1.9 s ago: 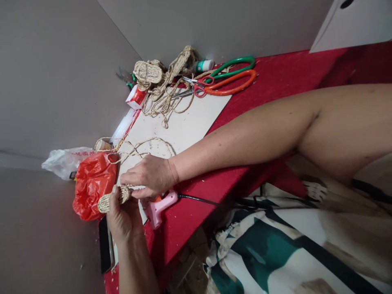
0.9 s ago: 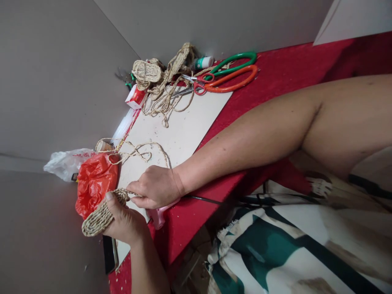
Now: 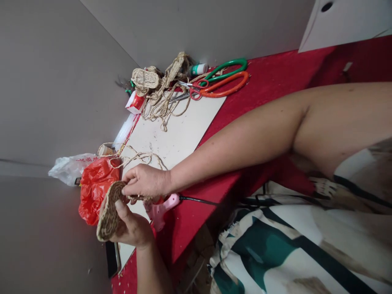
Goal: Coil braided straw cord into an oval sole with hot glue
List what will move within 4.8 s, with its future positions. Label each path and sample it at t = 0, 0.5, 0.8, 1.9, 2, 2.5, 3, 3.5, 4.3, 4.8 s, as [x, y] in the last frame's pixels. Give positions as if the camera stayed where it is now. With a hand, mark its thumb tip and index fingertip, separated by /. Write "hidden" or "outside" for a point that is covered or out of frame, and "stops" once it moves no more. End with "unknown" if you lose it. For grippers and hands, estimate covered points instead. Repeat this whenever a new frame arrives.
oval coiled straw sole: [111, 212] [125, 204] [130, 205] [134, 207] [134, 207] [134, 208] [137, 212] [123, 209] [113, 219] [119, 210]
pink hot glue gun: [160, 210] [160, 210] [160, 210] [160, 210] [160, 210] [160, 210] [160, 210] [160, 210] [155, 218] [130, 174]
braided straw cord: [150, 156] [147, 152] [147, 154] [141, 159] [141, 159] [134, 162] [130, 169] [143, 151] stops
left hand: [118, 202]/[112, 204] [114, 201]/[108, 192] [121, 196]/[118, 194] [117, 201]/[119, 200] [113, 204]/[117, 201] [100, 209]/[117, 200] [124, 201]/[131, 201] [113, 204]/[113, 201] [99, 212]/[102, 209] [108, 200]/[111, 198]
right hand: [125, 194]/[125, 196] [128, 194]/[127, 192] [130, 195]/[127, 195] [135, 199]/[121, 195] [136, 199]/[120, 195] [135, 201]/[119, 198] [136, 204]/[122, 199] [132, 202]/[118, 198] [159, 213]/[154, 207] [135, 199]/[130, 201]

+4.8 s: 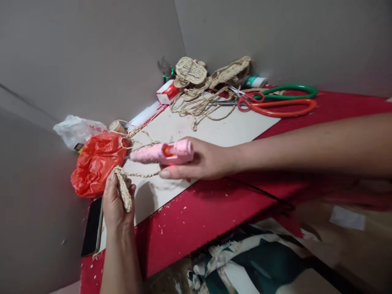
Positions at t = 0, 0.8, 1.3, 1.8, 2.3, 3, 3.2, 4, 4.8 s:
oval coiled straw sole: [124, 188] [135, 189] [138, 188] [137, 189] [136, 189] [136, 189] [135, 189] [132, 189] [122, 190]
pink hot glue gun: [164, 153] [166, 170] [166, 164] [166, 166] [166, 168] [166, 172] [167, 173] [167, 177] [175, 205]
left hand: [117, 173]/[118, 173] [127, 171]/[129, 169] [130, 170]/[135, 167] [128, 172]/[133, 168] [126, 174]/[132, 168] [128, 171]/[132, 167] [129, 171]/[132, 166] [126, 171]/[130, 168] [114, 178]/[114, 176]
right hand: [165, 181]/[155, 182] [169, 187]/[184, 181] [168, 181]/[184, 175] [168, 181]/[185, 176] [169, 184]/[185, 178] [170, 187]/[186, 184] [171, 188]/[187, 184] [172, 192]/[189, 187] [187, 209]/[183, 198]

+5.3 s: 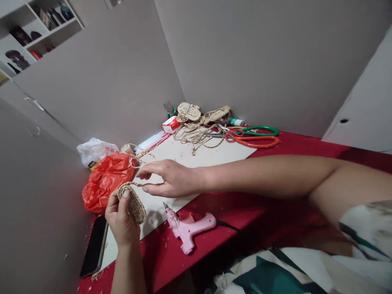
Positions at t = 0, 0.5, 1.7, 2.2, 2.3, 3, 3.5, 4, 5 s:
oval coiled straw sole: [133, 204] [136, 204] [138, 202] [136, 202] [136, 200] [140, 194] [140, 196] [146, 204] [139, 192]
braided straw cord: [142, 185] [147, 169] [163, 169] [163, 171] [164, 170] [157, 164] [160, 165] [163, 167] [164, 165]
left hand: [127, 191]/[125, 191] [129, 191]/[128, 192] [133, 190]/[131, 193] [128, 191]/[126, 195] [127, 191]/[125, 194] [120, 187]/[124, 190] [125, 186]/[127, 193] [100, 194]/[103, 198] [136, 186]/[133, 185]
right hand: [147, 191]/[139, 184] [147, 192]/[139, 191] [147, 203]/[149, 203] [147, 206]/[141, 200] [147, 203]/[141, 197] [152, 194]/[143, 191] [152, 194]/[143, 193] [158, 201]/[147, 201] [150, 191]/[138, 184]

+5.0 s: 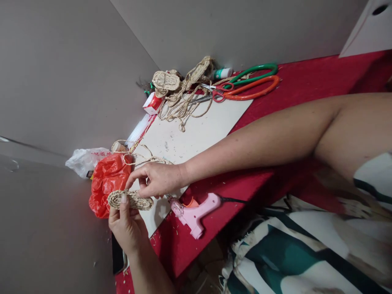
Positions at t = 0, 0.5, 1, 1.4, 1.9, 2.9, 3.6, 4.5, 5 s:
oval coiled straw sole: [130, 200] [129, 202] [132, 203] [133, 200] [125, 201] [119, 200] hidden [135, 199] [137, 198]
pink hot glue gun: [195, 215] [195, 215] [195, 215] [195, 215] [195, 215] [161, 206] [146, 174] [177, 219] [161, 188]
braided straw cord: [151, 159] [155, 161] [155, 159] [154, 160] [140, 170] [161, 158] stops
left hand: [125, 195]/[123, 195] [126, 195]/[124, 195] [121, 196]/[124, 190] [125, 194]/[128, 193] [119, 197]/[119, 190] [115, 197]/[113, 195] unknown
right hand: [140, 196]/[127, 192] [144, 202]/[125, 196] [139, 201]/[123, 192] [141, 215]/[128, 192] [144, 188]/[144, 186] [188, 208]/[161, 196] [150, 195]/[149, 193] [179, 213]/[179, 211] [162, 201]/[173, 192]

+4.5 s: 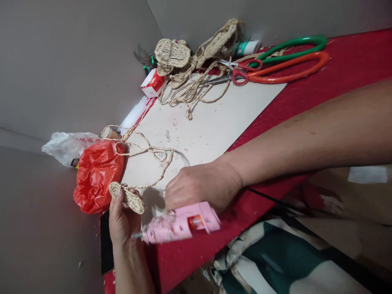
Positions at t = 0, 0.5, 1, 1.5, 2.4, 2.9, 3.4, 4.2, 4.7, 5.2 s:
oval coiled straw sole: [127, 198] [130, 197] [135, 193] [133, 194] [135, 191] [132, 192] [130, 192] [125, 193] [123, 193] [120, 193]
pink hot glue gun: [181, 225] [162, 186] [162, 181] [162, 181] [162, 179] [162, 179] [162, 180] [163, 181] [164, 182] [165, 184]
left hand: [122, 189]/[122, 188] [121, 187]/[123, 183] [125, 186]/[129, 182] [124, 186]/[128, 185] [128, 185]/[131, 185] [124, 187]/[128, 188] unknown
right hand: [184, 219]/[185, 218] [165, 205]/[178, 193] [163, 200]/[177, 189] [163, 200]/[178, 190] [162, 196]/[178, 188] [162, 197]/[176, 190] [162, 199]/[178, 191] [164, 200]/[180, 190] stops

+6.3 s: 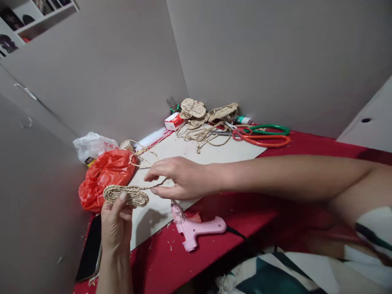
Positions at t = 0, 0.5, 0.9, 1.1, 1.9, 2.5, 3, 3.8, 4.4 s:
oval coiled straw sole: [126, 196] [133, 197] [138, 198] [139, 199] [141, 195] [144, 189] [143, 192] [143, 188] [137, 187]
braided straw cord: [158, 184] [153, 191] [152, 167] [153, 166] [166, 194] [171, 192] [170, 197] [168, 193] [156, 167]
left hand: [127, 193]/[124, 190] [134, 192]/[129, 194] [139, 194]/[135, 195] [141, 195]/[137, 196] [140, 192]/[137, 188] [147, 193]/[146, 187] [146, 196]/[145, 191] [147, 190]/[145, 187] [139, 190]/[137, 192]
right hand: [156, 193]/[149, 187] [157, 193]/[143, 191] [155, 195]/[142, 192] [155, 197]/[145, 194] [148, 185]/[149, 189] [148, 183]/[152, 183] [149, 188]/[152, 187] [148, 183]/[152, 183] [148, 204]/[156, 198]

